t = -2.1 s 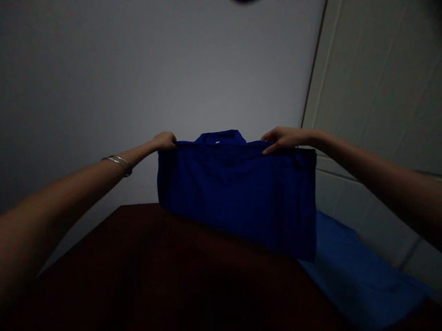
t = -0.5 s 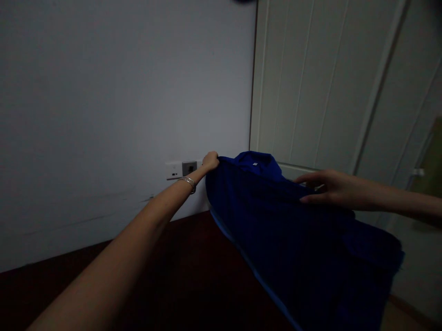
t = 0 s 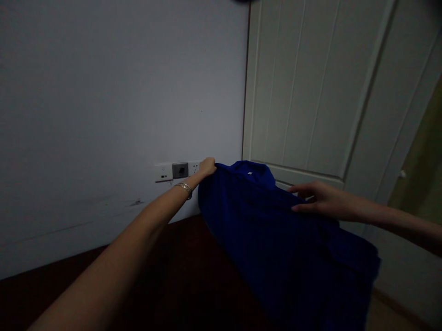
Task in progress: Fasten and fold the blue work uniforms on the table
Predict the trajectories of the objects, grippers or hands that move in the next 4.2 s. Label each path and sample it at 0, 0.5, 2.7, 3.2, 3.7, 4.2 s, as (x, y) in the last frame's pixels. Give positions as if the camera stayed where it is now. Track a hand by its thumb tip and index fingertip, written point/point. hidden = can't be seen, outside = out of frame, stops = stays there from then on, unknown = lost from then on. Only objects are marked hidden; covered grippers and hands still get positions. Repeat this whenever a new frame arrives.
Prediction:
dark blue work jacket: (276, 244) (273, 235) (258, 246) (243, 272) stops
left hand: (213, 168)/(214, 165) (228, 181)/(230, 179) (199, 215)/(197, 212) (153, 238)/(153, 229) (122, 277)/(125, 265) (121, 280)/(126, 268)
right hand: (291, 209)/(280, 196) (306, 214)/(294, 210) (246, 278)/(240, 270) (178, 264)/(175, 252) (149, 274)/(150, 264) (149, 275)/(151, 266)

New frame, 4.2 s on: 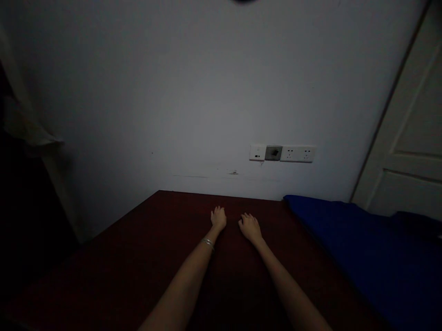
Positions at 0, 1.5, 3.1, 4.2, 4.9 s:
dark blue work jacket: (376, 256) (376, 256) (440, 294) (316, 250) (236, 240)
left hand: (223, 214)/(225, 209) (224, 214)/(224, 209) (224, 214)/(224, 209) (199, 204)/(200, 201) (175, 204)/(174, 206)
right hand: (242, 220)/(242, 216) (242, 220)/(242, 216) (310, 230)/(308, 225) (244, 226)/(240, 226) (182, 262)/(176, 252)

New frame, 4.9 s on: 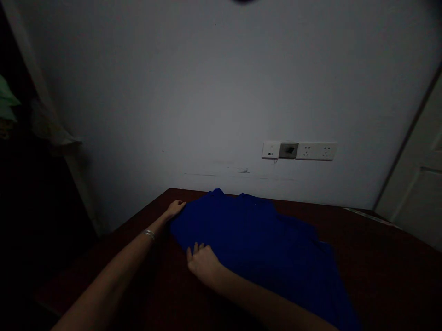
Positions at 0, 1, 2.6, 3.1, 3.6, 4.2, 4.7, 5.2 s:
dark blue work jacket: (252, 241) (246, 242) (203, 227) (200, 226) (201, 226) stops
left hand: (186, 202)/(185, 204) (187, 211)/(185, 212) (143, 217)/(143, 219) (157, 206)/(156, 203) (162, 198)/(157, 199) (165, 199)/(161, 197) (166, 197)/(163, 191) (173, 212)/(169, 195)
right hand: (196, 261)/(189, 250) (253, 313)/(241, 286) (221, 271)/(203, 255) (222, 270)/(203, 255) (222, 271)/(203, 254) (217, 274)/(204, 253) (220, 273)/(205, 253) (221, 270)/(204, 254)

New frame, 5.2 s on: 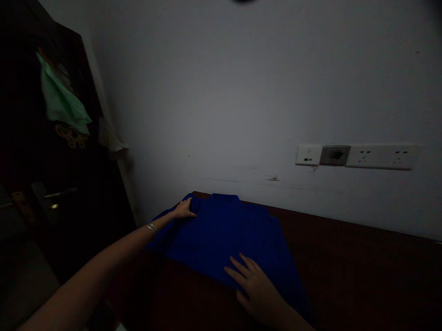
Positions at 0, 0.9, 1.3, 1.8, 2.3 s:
dark blue work jacket: (224, 237) (220, 247) (218, 250) (209, 255) (198, 269)
left hand: (195, 216)/(193, 198) (157, 213)/(161, 213) (134, 219)/(139, 219) (134, 233)/(133, 230) (155, 222)/(158, 221)
right hand: (243, 293)/(224, 269) (272, 228)/(270, 216) (273, 230)/(266, 220) (273, 306)/(264, 307) (263, 258)/(257, 258)

